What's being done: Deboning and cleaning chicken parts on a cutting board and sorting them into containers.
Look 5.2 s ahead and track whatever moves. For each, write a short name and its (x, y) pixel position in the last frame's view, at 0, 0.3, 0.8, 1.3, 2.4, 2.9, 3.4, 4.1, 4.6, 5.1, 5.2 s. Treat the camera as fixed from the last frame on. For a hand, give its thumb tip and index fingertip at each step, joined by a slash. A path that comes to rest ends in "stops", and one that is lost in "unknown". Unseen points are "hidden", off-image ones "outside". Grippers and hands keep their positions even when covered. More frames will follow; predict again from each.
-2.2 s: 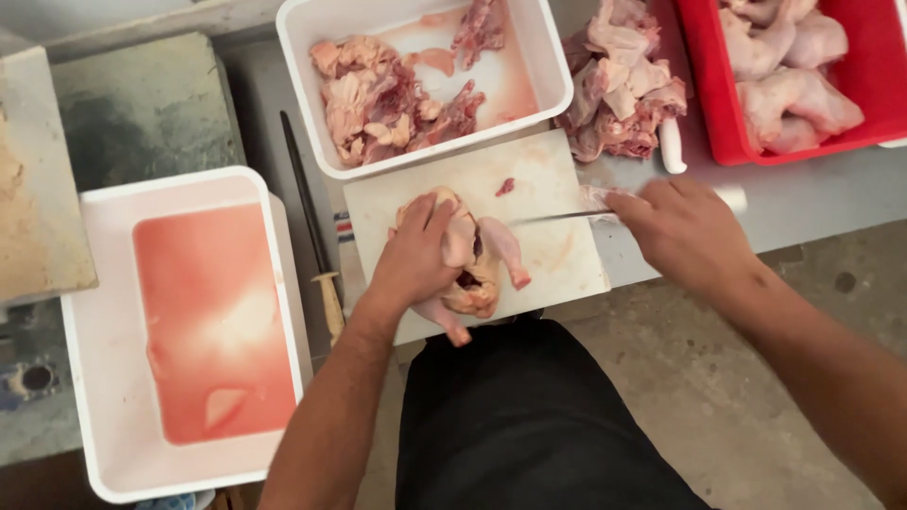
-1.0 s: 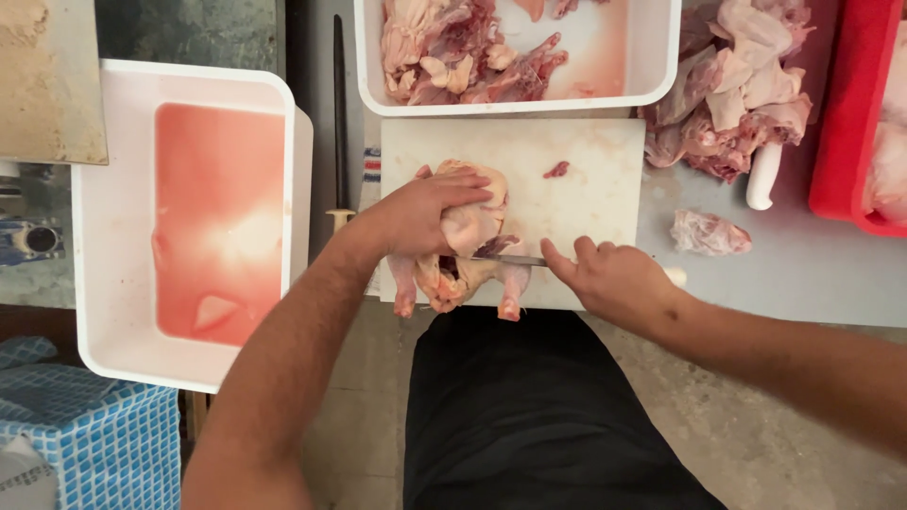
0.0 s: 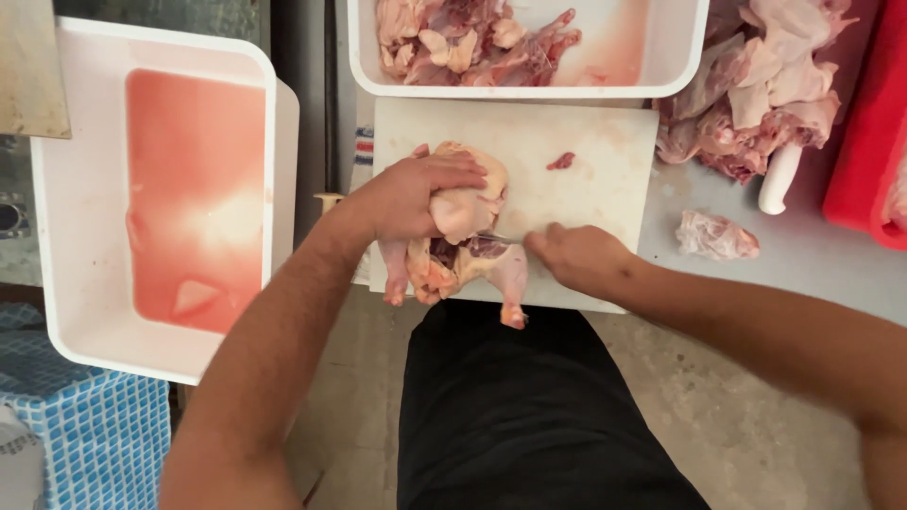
white-handled boning knife: (553, 245) (628, 244) (655, 352) (533, 328) (546, 314) (664, 226) (629, 191) stops
raw chicken carcass: (462, 205) (468, 206) (494, 211) (504, 206) (502, 199) (491, 219) (476, 214) (471, 231) (493, 193) (481, 170) (484, 176)
left hand: (445, 233)/(485, 181) (474, 234)/(490, 172) (555, 225)/(562, 216) (549, 219)/(529, 223) (529, 225)/(517, 225) (552, 262)/(517, 252) (510, 250)/(448, 200) (424, 212)/(458, 203) (488, 284)/(465, 252) (454, 227)/(458, 219) (453, 229)/(468, 212)
right hand: (550, 256)/(537, 240) (655, 251)/(633, 243) (642, 379)/(654, 366) (518, 343)/(526, 339) (540, 333)/(547, 325) (658, 264)/(674, 228) (530, 229)/(547, 205) (525, 280)/(512, 274) (495, 278)/(501, 241) (630, 231)/(645, 176) (634, 235)/(646, 182)

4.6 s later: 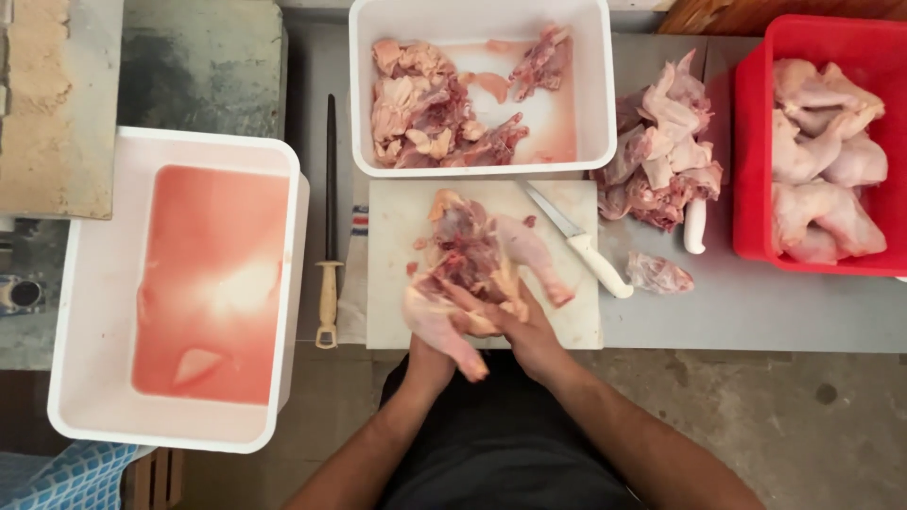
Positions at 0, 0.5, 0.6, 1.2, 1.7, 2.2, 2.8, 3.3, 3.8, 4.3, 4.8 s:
white-handled boning knife: (575, 238) (576, 233) (576, 237) (635, 294) (603, 287) (558, 322) (563, 360) (471, 292) (465, 297) (493, 317) (506, 333)
raw chicken carcass: (465, 248) (452, 234) (456, 236) (525, 261) (536, 263) (531, 255) stops
chicken leg quarter: hidden hidden hidden (502, 254) (535, 233) (479, 183) (428, 286) (439, 289) (436, 300) (439, 306) (433, 298)
chicken leg quarter: hidden hidden hidden (502, 306) (538, 288) (536, 274) (466, 242) stops
left hand: (470, 312)/(447, 291) (435, 273)/(438, 267) (436, 269)/(447, 257) (520, 260)/(528, 227) (526, 266)/(575, 249) (384, 222)/(522, 230) (428, 306)/(416, 289) (468, 289)/(410, 259) (467, 312)/(410, 262) (465, 323)/(408, 267) (460, 321)/(408, 267)
right hand: (475, 298)/(477, 272) (581, 270)/(586, 225) (585, 273)/(587, 229) (645, 317)/(616, 278) (605, 294)/(571, 271) (559, 323)/(522, 298) (569, 375)/(561, 361) (472, 309)/(486, 295) (455, 305)/(486, 298) (502, 345)/(514, 314) (516, 350)/(520, 320)

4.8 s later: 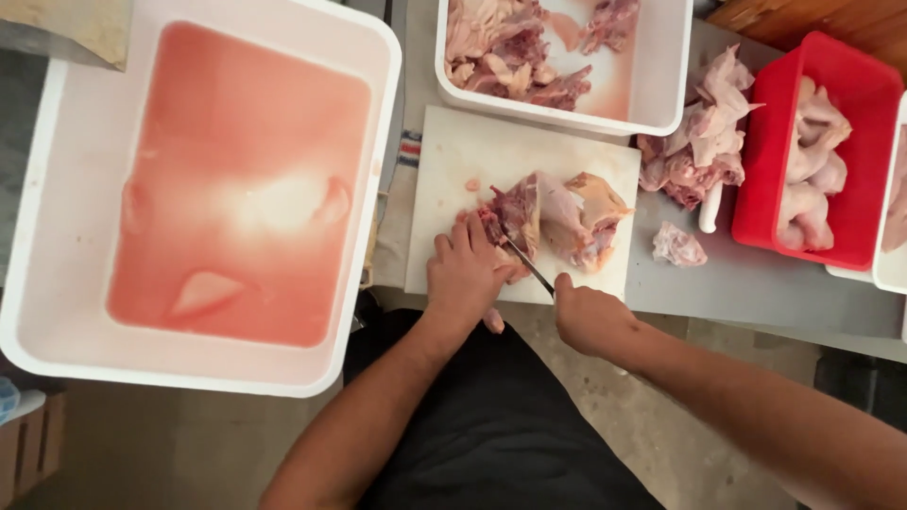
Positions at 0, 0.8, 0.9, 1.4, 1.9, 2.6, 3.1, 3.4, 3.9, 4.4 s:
white-handled boning knife: (556, 295) (536, 259) (514, 252) (547, 261) (580, 290) (557, 287) (548, 286) (505, 279) (585, 315) (615, 339)
chicken leg quarter: (492, 252) (491, 270) (493, 267) (490, 243) (472, 208) (471, 229) (470, 234) (468, 235) (477, 233) (492, 230)
small piece of chicken fat: hidden hidden hidden hidden hidden hidden hidden hidden (438, 264) (442, 234)
left hand: (512, 279)/(472, 216) (490, 307)/(469, 223) (491, 306)/(472, 223) (457, 252)/(466, 201) (488, 241)/(495, 225) (476, 264)/(478, 247) (473, 275)/(471, 265) (474, 274)/(473, 268) (465, 272)/(458, 264) (491, 248)/(481, 195)
right hand: (563, 312)/(563, 284) (546, 289)/(544, 264) (529, 263)/(519, 250) (554, 287)/(551, 268) (586, 314)/(586, 290) (569, 305)/(568, 286) (549, 300)/(560, 288) (515, 291)/(521, 287) (585, 327)/(596, 322) (608, 353)/(623, 350)

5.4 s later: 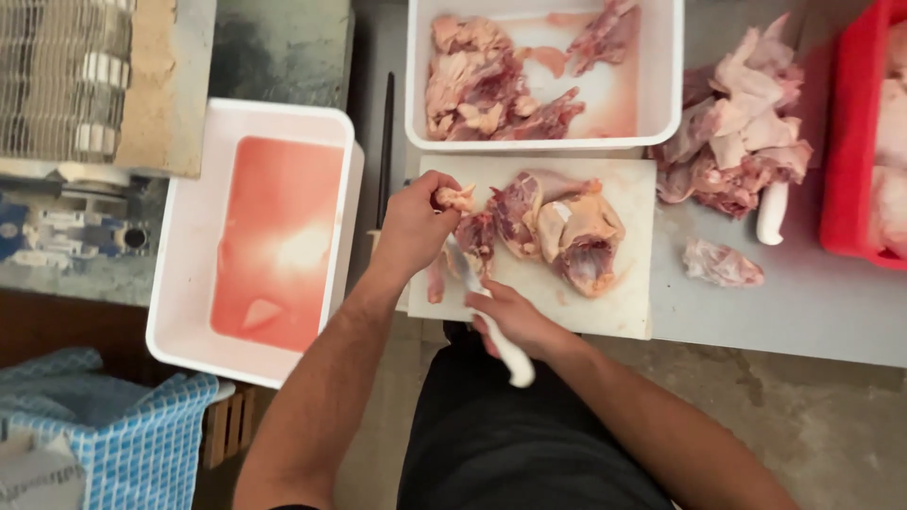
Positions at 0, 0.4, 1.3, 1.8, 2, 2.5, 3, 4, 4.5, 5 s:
white-handled boning knife: (482, 305) (507, 331) (748, 390) (829, 476) (836, 471) (854, 460) (776, 371) (705, 411) outside outside
chicken leg quarter: (465, 241) (445, 249) (468, 232) outside outside outside stops
chicken leg quarter: (526, 207) (526, 207) (526, 207) hidden hidden hidden (527, 203) (594, 211) (872, 185) outside
small piece of chicken fat: (453, 198) (436, 143) (537, 102) stops
left hand: (452, 212)/(457, 189) (435, 155)/(430, 128) (431, 279)/(432, 267) outside outside (892, 149)/(901, 125) (514, 220)/(502, 195) (597, 181)/(598, 164) (899, 150)/outside outside
right hand: (469, 300)/(466, 299) (501, 342)/(502, 348) (731, 392)/(745, 418) (818, 472)/(799, 481) unknown

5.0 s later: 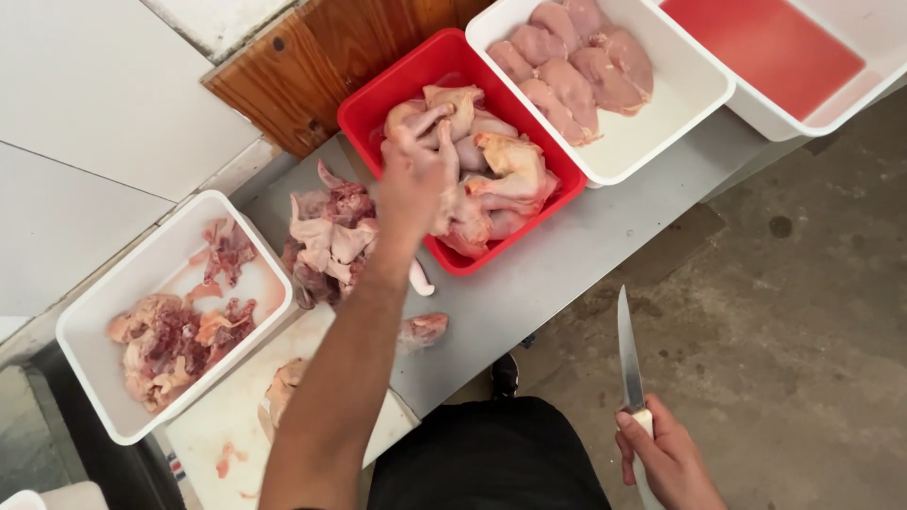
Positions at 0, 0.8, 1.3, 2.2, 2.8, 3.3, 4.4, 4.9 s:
white-handled boning knife: (638, 408) (578, 378) (460, 412) (295, 436) (327, 434) (363, 424) (361, 402) (399, 364)
raw chicken carcass: (288, 392) (288, 392) (288, 392) (257, 433) (252, 425) (267, 422) (277, 417) (248, 434)
left hand: (442, 127)/(440, 113) (293, 343)/(297, 326) (245, 448)/(240, 447) (287, 480)/(264, 440) (270, 457)/(218, 445) (296, 454)/(270, 443) (291, 455)/(275, 446) (293, 467)/(247, 454)
right hand: (622, 414)/(625, 432) (563, 386)/(578, 405) (450, 426)/(468, 441) (281, 477)/(289, 434) (316, 462)/(339, 438) (362, 460)/(367, 420) (361, 402)/(384, 400) (406, 362)/(411, 358)

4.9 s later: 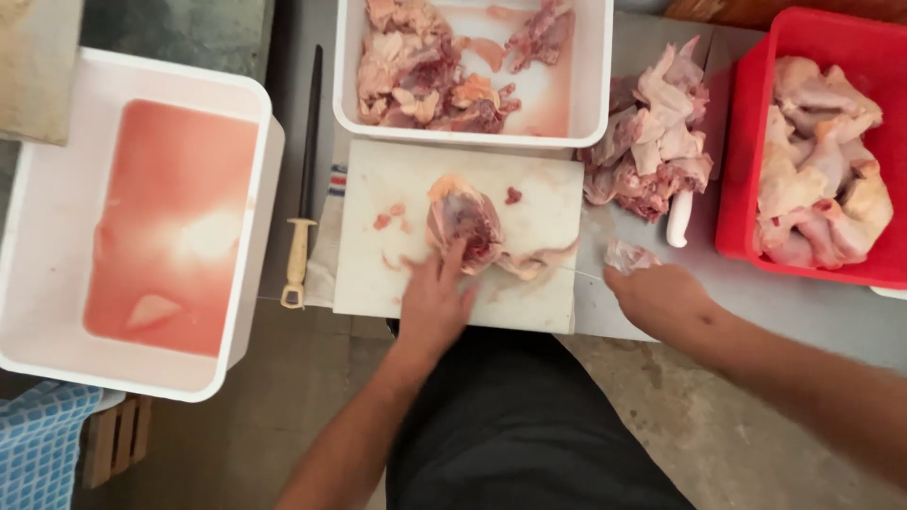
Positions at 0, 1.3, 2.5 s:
white-handled boning knife: (609, 280) (532, 264) (518, 264)
raw chicken carcass: (463, 224) (445, 235) (443, 214)
left hand: (474, 283)/(461, 241) (459, 261)/(434, 250) (460, 229)/(431, 229)
right hand: (623, 286)/(625, 285) (539, 275)/(547, 279) (527, 283)/(528, 278)

